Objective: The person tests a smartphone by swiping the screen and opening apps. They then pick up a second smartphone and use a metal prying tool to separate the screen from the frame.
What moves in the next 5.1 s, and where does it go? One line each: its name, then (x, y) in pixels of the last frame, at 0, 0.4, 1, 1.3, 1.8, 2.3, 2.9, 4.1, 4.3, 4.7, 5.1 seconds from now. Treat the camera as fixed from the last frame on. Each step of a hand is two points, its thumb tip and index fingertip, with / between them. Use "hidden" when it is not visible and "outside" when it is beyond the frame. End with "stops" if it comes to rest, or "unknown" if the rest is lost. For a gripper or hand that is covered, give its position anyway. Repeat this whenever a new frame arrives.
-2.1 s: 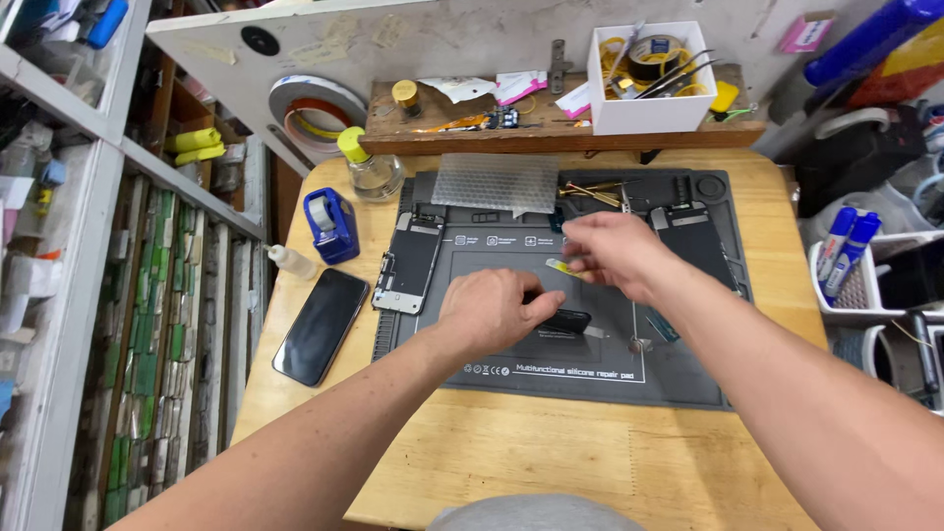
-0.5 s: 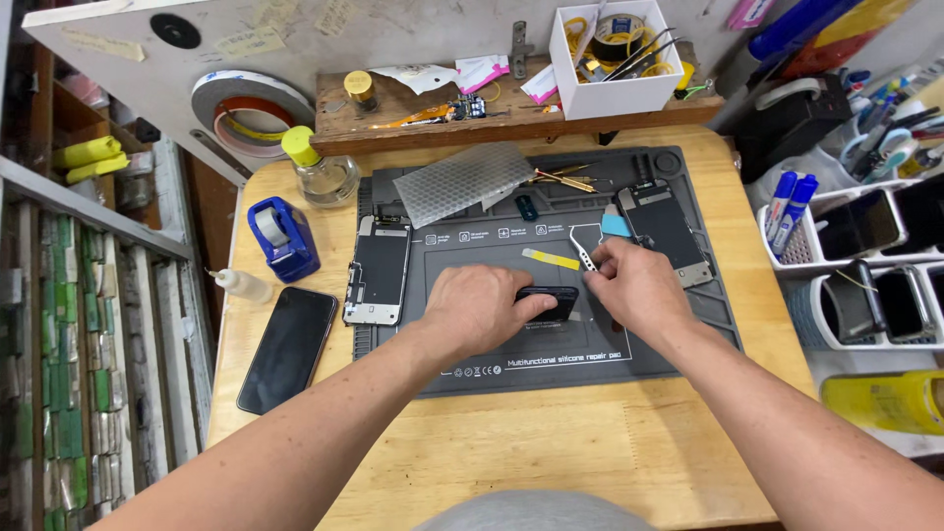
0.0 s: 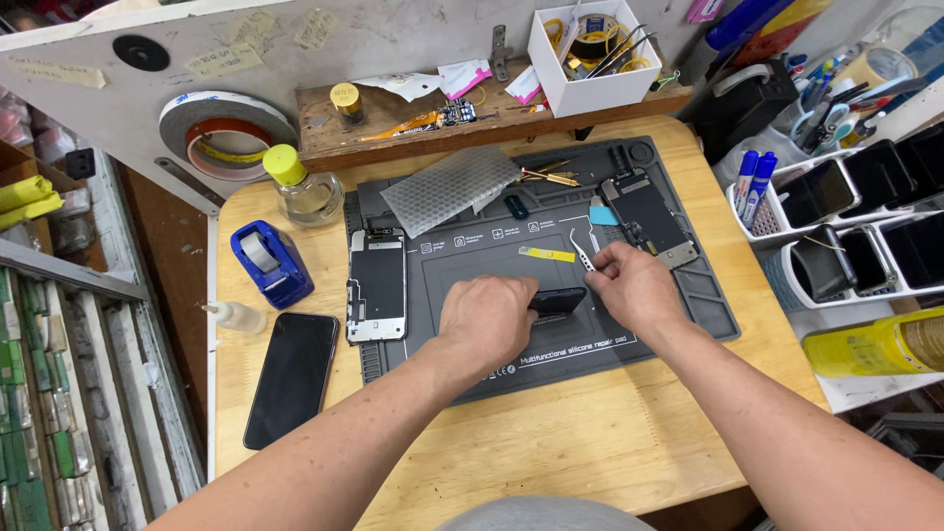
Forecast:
black smartphone with cracked screen: (537, 304) (544, 301) (548, 294) (545, 291) (540, 289) (535, 272) (539, 292) (532, 282) stops
flat metal prying tool: hidden hidden hidden hidden hidden hidden hidden (865, 84) (815, 56) (829, 64) (805, 78)
left hand: (536, 314)/(524, 309) (535, 313)/(527, 305) (543, 312)/(528, 298) (543, 310)/(527, 293) (540, 310)/(525, 284) (534, 296)/(519, 253) (561, 285)/(531, 260) (741, 205)/(721, 208) (728, 206)/(709, 211) (723, 210)/(704, 216) (722, 159)/(711, 152)
right hand: (587, 278)/(596, 266) (590, 275)/(600, 261) (590, 269)/(597, 263) (590, 267)/(599, 263) (589, 270)/(597, 264) (591, 266)/(598, 260) (617, 234)/(621, 234) (785, 106)/(808, 94) (789, 89)/(804, 81) (825, 82)/(834, 61) (863, 69)/(861, 62)

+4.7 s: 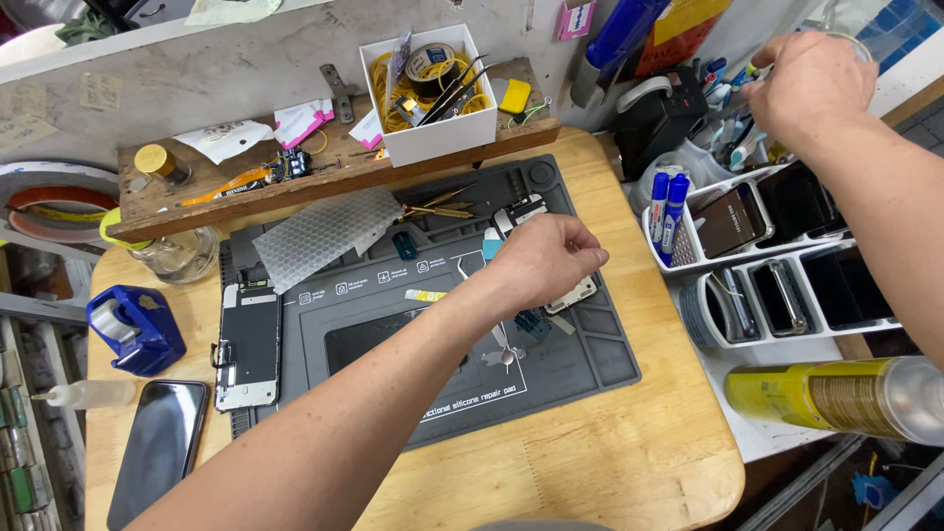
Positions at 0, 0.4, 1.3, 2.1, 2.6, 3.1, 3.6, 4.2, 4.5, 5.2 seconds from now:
black smartphone with cracked screen: (386, 339) (386, 339) (374, 354) (367, 363) (382, 348) (384, 347) (370, 347) (366, 350) (373, 347) (375, 347)
flat metal prying tool: (758, 71) (687, 104) (510, 299) (459, 327) (470, 312) (474, 313) (456, 337) (430, 380) (458, 318) (424, 299)
left hand: (602, 257)/(592, 259) (577, 209)/(579, 195) (383, 387)/(355, 332) (349, 363)/(348, 341) (377, 345)/(360, 331) (378, 341)/(362, 330) (354, 326)/(350, 316) (366, 332)/(346, 325) (364, 332)/(350, 322) (367, 332)/(359, 315)
right hand: (754, 92)/(765, 67) (747, 95)/(748, 85) (481, 293)/(472, 297) (421, 350)/(417, 340) (432, 338)/(427, 329) (435, 337)/(430, 328) (419, 350)/(420, 342) (406, 367)/(402, 362) (422, 338)/(427, 333) (390, 324)/(396, 320)

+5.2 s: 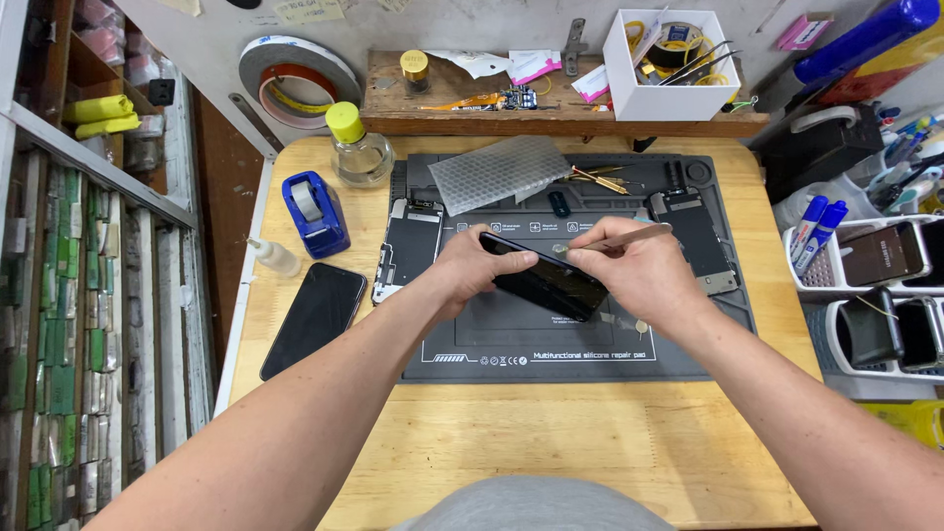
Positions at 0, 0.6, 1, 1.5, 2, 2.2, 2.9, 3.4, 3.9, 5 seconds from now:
black smartphone with cracked screen: (543, 277) (545, 277) (541, 278) (537, 278) (540, 278) (542, 280) (503, 261) (504, 265) (548, 261) (558, 268)
flat metal prying tool: (615, 240) (623, 246) (612, 265) (586, 290) (598, 217) (573, 217) (520, 286) (571, 269) (636, 246) (669, 201)
left hand: (538, 262)/(517, 250) (538, 261)/(517, 249) (540, 263)/(518, 250) (537, 265)/(517, 246) (537, 267)/(519, 249) (536, 269)/(516, 253) (525, 266)/(519, 264) (526, 271)/(513, 260) (562, 237)/(547, 236) (556, 231)/(542, 231)
right hand: (575, 257)/(576, 256) (578, 263)/(578, 261) (576, 270)/(576, 265) (568, 272)/(564, 270) (549, 240)/(550, 236) (529, 237)/(530, 236) (514, 267)/(514, 265) (523, 259)/(523, 261) (611, 242)/(611, 234) (603, 208)/(597, 204)

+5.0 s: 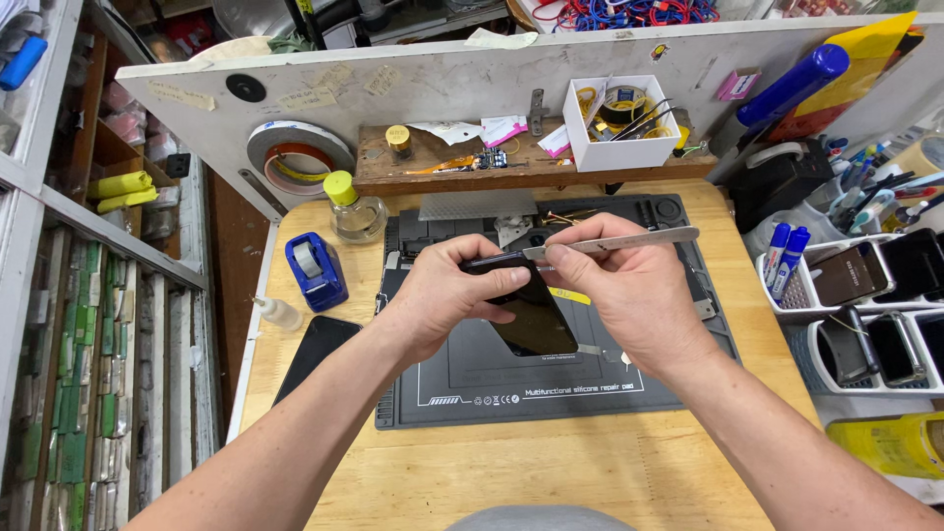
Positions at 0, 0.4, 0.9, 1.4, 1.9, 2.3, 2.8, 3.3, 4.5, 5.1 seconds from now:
black smartphone with cracked screen: (525, 307) (522, 302) (516, 313) (523, 306) (522, 308) (520, 308) (512, 305) (521, 302) (509, 308) (500, 289)
flat metal prying tool: (612, 243) (604, 298) (602, 283) (634, 269) (627, 278) (582, 327) (573, 318) (607, 221) (544, 319) (646, 295)
left hand: (521, 274)/(509, 275) (542, 276)/(517, 280) (555, 296)/(521, 293) (560, 301)/(527, 293) (561, 295)/(535, 285) (555, 286)/(532, 278) (554, 277)/(529, 271) (552, 292)/(538, 280) (532, 284)/(524, 278) (557, 332)/(538, 304)
right hand: (557, 253)/(553, 248) (554, 272)/(553, 259) (561, 285)/(560, 281) (578, 280)/(574, 279) (574, 287)/(569, 283) (566, 298)/(557, 287) (559, 290)/(545, 279) (567, 257)/(571, 260) (517, 289)/(521, 286) (589, 304)/(602, 308)

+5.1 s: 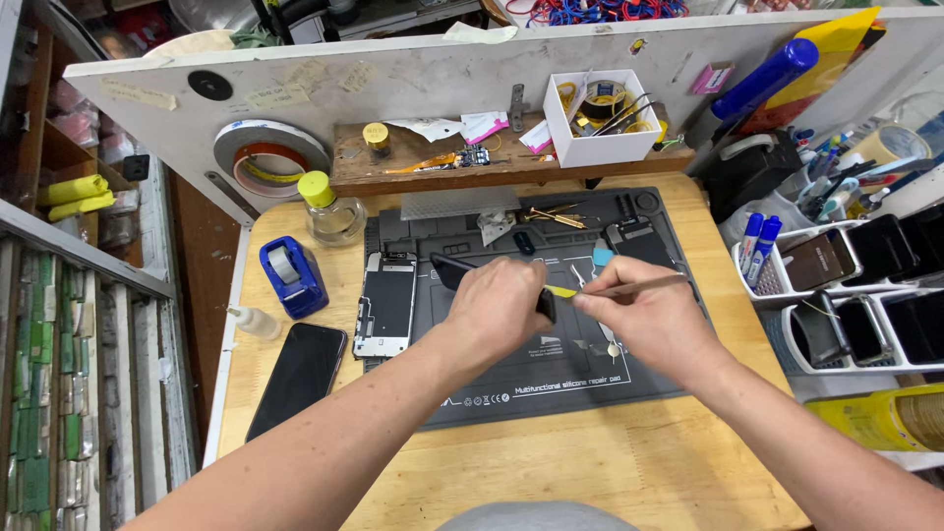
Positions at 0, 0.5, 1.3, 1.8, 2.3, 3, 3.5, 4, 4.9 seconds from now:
black smartphone with cracked screen: (487, 288) (509, 304) (503, 299) (499, 301) (506, 306) (502, 304) (487, 297) (507, 305) (519, 297)
flat metal prying tool: (631, 288) (611, 300) (540, 304) (534, 251) (529, 252) (515, 259) (498, 254) (481, 248) (577, 249)
left hand: (546, 329)/(526, 301) (512, 327)/(490, 296) (498, 316)/(483, 292) (478, 303)/(469, 293) (490, 309)/(485, 299) (491, 301)/(482, 292) (491, 300)/(481, 286) (495, 300)/(484, 287) (532, 280)/(500, 256)
right hand: (576, 299)/(589, 302) (562, 310)/(568, 310) (518, 299)/(524, 297) (508, 287)/(517, 280) (487, 275)/(492, 272) (480, 279)/(485, 278) (480, 291)/(478, 295) (464, 271)/(471, 264) (526, 264)/(533, 265)

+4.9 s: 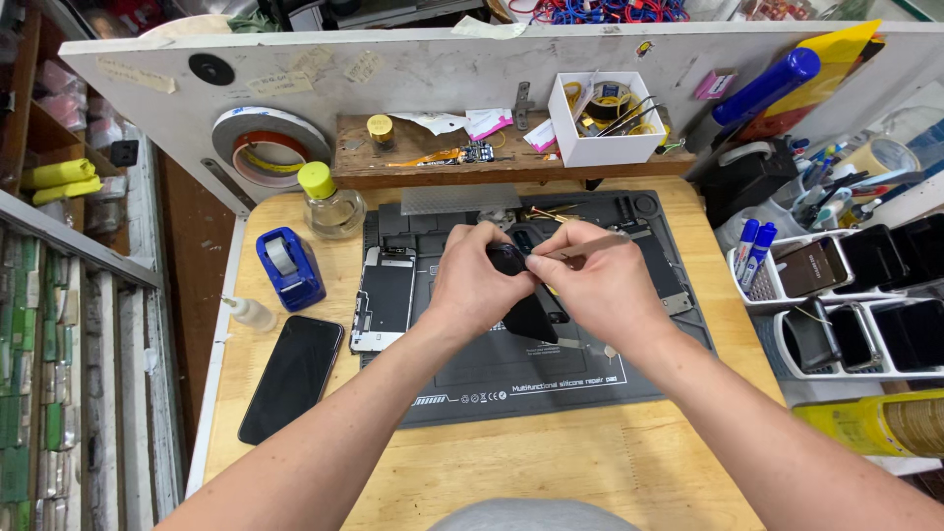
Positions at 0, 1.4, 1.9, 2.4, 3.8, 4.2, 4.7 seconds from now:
black smartphone with cracked screen: (522, 295) (517, 310) (536, 306) (525, 288) (531, 281) (523, 275) (531, 277)
flat metal prying tool: (584, 248) (577, 279) (594, 233) (604, 225) (589, 285) (579, 277) (588, 245)
left hand: (536, 278)/(504, 252) (545, 289)/(513, 260) (555, 307)/(527, 236) (556, 317)/(509, 275) (548, 302)/(518, 250) (543, 296)/(507, 262) (551, 306)/(515, 256)
right hand: (532, 261)/(538, 263) (542, 262)/(545, 255) (553, 255)/(559, 252) (553, 255)/(558, 255) (555, 257)/(559, 250) (542, 254)/(545, 248) (542, 239)/(549, 235)

